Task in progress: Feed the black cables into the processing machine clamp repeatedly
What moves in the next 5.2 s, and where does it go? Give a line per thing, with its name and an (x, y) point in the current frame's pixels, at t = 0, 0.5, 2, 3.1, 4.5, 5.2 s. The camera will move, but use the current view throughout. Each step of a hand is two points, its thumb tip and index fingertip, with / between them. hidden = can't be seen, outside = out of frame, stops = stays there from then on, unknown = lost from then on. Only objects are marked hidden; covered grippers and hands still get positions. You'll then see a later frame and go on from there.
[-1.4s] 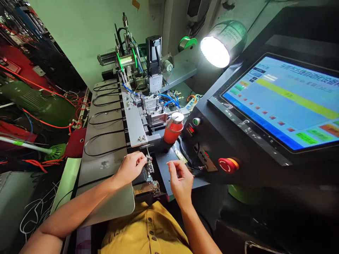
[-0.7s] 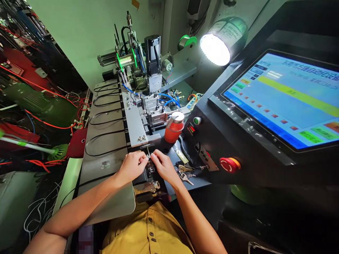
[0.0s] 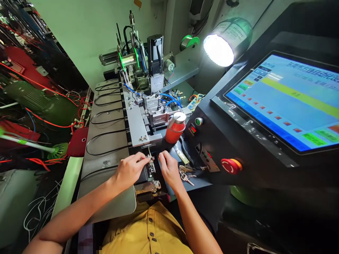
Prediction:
black cable: (83, 177) (82, 180) (81, 172) (93, 172) (83, 166) (83, 165)
left hand: (144, 161)/(150, 159) (142, 161)/(142, 162) (115, 140)/(120, 141) (154, 167)/(155, 173) (146, 159)/(149, 157) (141, 161)/(142, 162)
right hand: (159, 154)/(159, 162) (170, 157)/(165, 151) (176, 168)/(171, 165) (161, 167)/(158, 173) (154, 153)/(156, 161) (161, 161)/(154, 159)

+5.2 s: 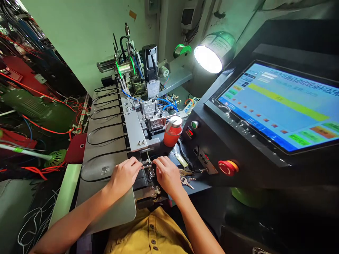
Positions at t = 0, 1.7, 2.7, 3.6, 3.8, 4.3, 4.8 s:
black cable: (82, 172) (85, 152) stops
black cable: hidden (67, 200) (70, 199) (67, 197) (67, 198) (72, 195) (73, 192)
left hand: (140, 167)/(141, 167) (68, 146)/(73, 145) (156, 174)/(155, 182) (146, 162)/(145, 169) (146, 163)/(146, 169) (144, 167)/(150, 164) (141, 165)/(143, 167)
right hand: (160, 166)/(153, 164) (168, 184)/(165, 179) (158, 177)/(157, 182) (161, 163)/(162, 171) (152, 159)/(155, 168) (153, 159)/(156, 167) (164, 165)/(157, 161)

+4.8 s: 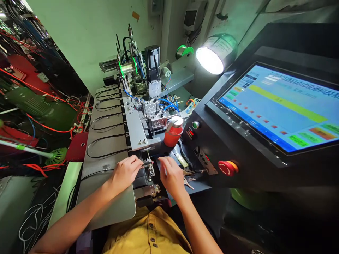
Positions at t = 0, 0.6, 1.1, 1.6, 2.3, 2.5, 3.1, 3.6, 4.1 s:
black cable: (74, 188) (77, 170) (79, 170) (82, 170) (90, 176) (93, 177) (85, 176) (85, 176) (82, 173)
left hand: (141, 164)/(143, 166) (93, 159)/(92, 167) unknown
right hand: (164, 164)/(157, 161) (185, 181)/(182, 174) (177, 176)/(172, 171) (176, 175)/(170, 172) (159, 173)/(161, 180) (160, 174)/(157, 179) (170, 167)/(168, 173) (156, 161)/(158, 169) (152, 158)/(155, 166)

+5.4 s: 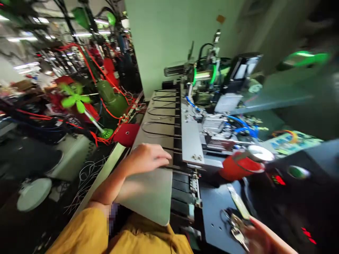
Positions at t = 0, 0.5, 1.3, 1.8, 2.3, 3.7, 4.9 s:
black cable: hidden hidden (129, 163) (134, 165) (130, 174) (120, 173) (124, 173)
left hand: (166, 159)/(169, 158) (126, 152)/(123, 150) (199, 194)/(199, 199) (201, 206)/(199, 208) (208, 199)/(202, 204) (192, 179)/(190, 186) (192, 184)/(197, 185)

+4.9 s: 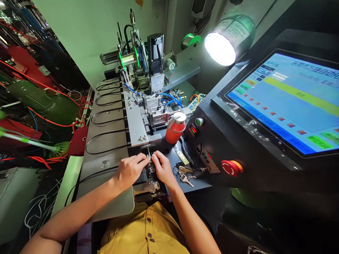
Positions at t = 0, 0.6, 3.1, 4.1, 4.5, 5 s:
black cable: (71, 189) (71, 187) (69, 182) (87, 165) (82, 164) (84, 167)
left hand: (146, 162)/(151, 160) (141, 161)/(143, 161) (56, 141)/(95, 144) (153, 167)/(153, 173) (144, 160)/(144, 166) (145, 158)/(145, 165)
right hand: (153, 155)/(155, 163) (160, 160)/(154, 158) unknown

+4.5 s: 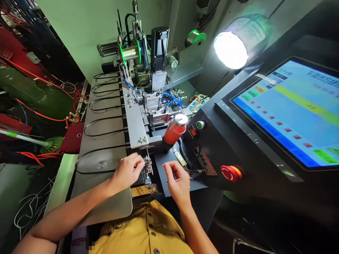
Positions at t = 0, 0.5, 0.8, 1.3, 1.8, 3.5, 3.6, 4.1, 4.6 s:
black cable: (76, 166) (79, 168) (80, 168) (74, 166) (78, 166) (81, 146) stops
black cable: hidden hidden hidden hidden hidden (61, 194) (66, 194) (73, 186) (65, 198)
left hand: (143, 161)/(143, 168) (143, 160)/(143, 166) (144, 160)/(144, 166) (143, 164)/(149, 161) (140, 163)/(141, 164) (59, 140)/(65, 141) (79, 138)/(84, 138) (148, 177)/(150, 180) (151, 173)/(151, 178)
right hand: (164, 165)/(163, 171) (164, 164)/(163, 172) (156, 160)/(158, 168) (152, 157)/(154, 166) (157, 162)/(152, 160) (165, 179)/(161, 174) (162, 176)/(157, 170) (155, 179)/(157, 187) (156, 173)/(154, 178)

